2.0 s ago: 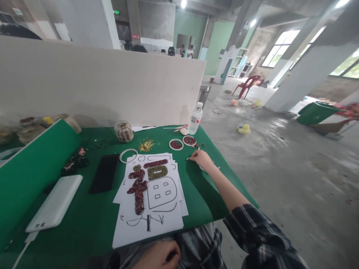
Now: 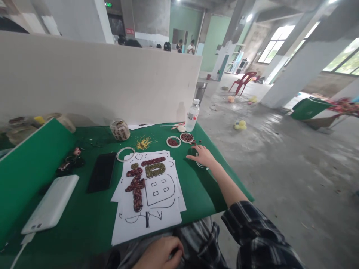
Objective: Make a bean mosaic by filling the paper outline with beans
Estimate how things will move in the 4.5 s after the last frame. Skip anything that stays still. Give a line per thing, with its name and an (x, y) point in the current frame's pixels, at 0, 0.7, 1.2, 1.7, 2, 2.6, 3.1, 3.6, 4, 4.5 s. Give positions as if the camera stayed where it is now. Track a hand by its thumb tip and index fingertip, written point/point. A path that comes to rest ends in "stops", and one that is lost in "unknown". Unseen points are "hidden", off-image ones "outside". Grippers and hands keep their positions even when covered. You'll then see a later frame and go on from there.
left hand: (180, 252)/(185, 260) (184, 253)/(186, 261) (180, 246)/(182, 255) (177, 246)/(180, 257) (178, 248)/(181, 257) (173, 249)/(177, 256) (164, 232)/(165, 241) (139, 194)/(142, 203) (132, 155)/(130, 155) (130, 156)/(130, 156)
right hand: (188, 156)/(192, 148) (200, 163)/(203, 166) (233, 208)/(242, 219) (220, 233)/(223, 237) (215, 217)/(221, 227) (201, 178)/(202, 177) (185, 154)/(186, 156) (182, 138)/(181, 139) (179, 140)/(179, 142) (174, 140)/(174, 140)

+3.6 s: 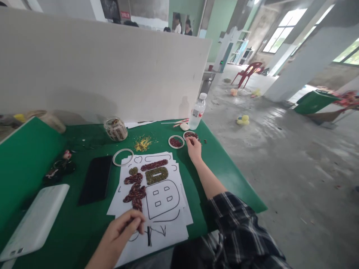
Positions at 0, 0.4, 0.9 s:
left hand: (140, 214)/(144, 223) (130, 161)/(129, 160) (128, 162)/(128, 161)
right hand: (187, 139)/(185, 140) (184, 141)/(183, 143) (179, 143)/(178, 142)

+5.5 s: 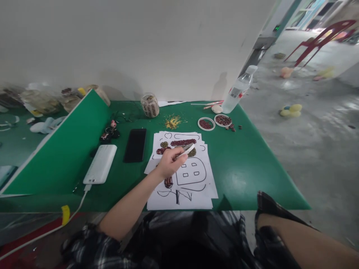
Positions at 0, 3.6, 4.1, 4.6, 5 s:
left hand: (186, 156)/(180, 163) (189, 159)/(181, 165) (187, 157)/(188, 161) (190, 160)/(187, 163) (190, 161)/(191, 162)

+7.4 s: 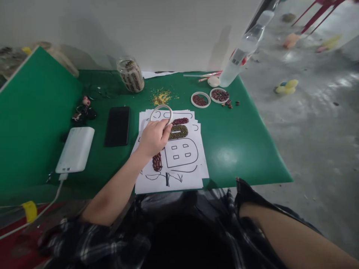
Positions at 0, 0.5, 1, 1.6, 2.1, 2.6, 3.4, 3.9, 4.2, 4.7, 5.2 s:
white tape roll: (161, 117) (163, 117) (164, 125) (165, 137) (155, 125) (150, 134) (149, 133) stops
left hand: (171, 126)/(173, 124) (172, 126)/(172, 124) (174, 139)/(175, 136) (171, 144)/(173, 142) (162, 139)/(168, 128) (157, 143)/(167, 138) (153, 143)/(166, 138) (151, 145)/(165, 137) stops

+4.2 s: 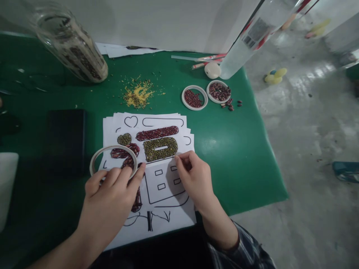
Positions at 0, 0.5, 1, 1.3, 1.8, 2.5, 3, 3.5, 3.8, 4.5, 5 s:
white tape roll: (113, 164) (113, 164) (113, 164) (112, 165) (113, 165) (112, 167) (115, 168) (117, 159) (118, 153) (121, 170) (125, 174)
left hand: (123, 183)/(144, 166) (123, 183)/(145, 166) (121, 184)/(144, 166) (121, 183)/(144, 166) (124, 181)/(144, 165) (134, 181)/(141, 159) (133, 184)/(135, 178) unknown
right hand: (180, 159)/(178, 162) (179, 159)/(178, 162) (183, 159)/(182, 157) (180, 162)/(177, 160) (171, 165)/(169, 166) (151, 165)/(156, 165) (150, 165)/(159, 170) stops

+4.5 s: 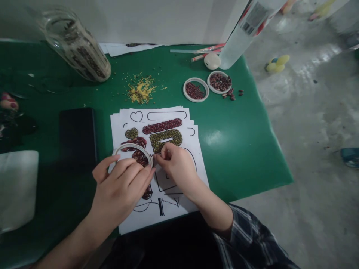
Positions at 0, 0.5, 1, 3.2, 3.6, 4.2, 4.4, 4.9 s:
white tape roll: (132, 160) (135, 163) (139, 164) hidden hidden outside outside (87, 190)
short strip of white tape: hidden hidden hidden hidden hidden hidden (177, 227) (158, 174)
left hand: (145, 173)/(149, 173) (150, 177)/(149, 184) (151, 179)/(153, 185) unknown
right hand: (157, 156)/(165, 161) (156, 156)/(164, 161) (157, 156)/(164, 162) outside outside outside (192, 239)/(190, 225) (167, 179)/(162, 172)

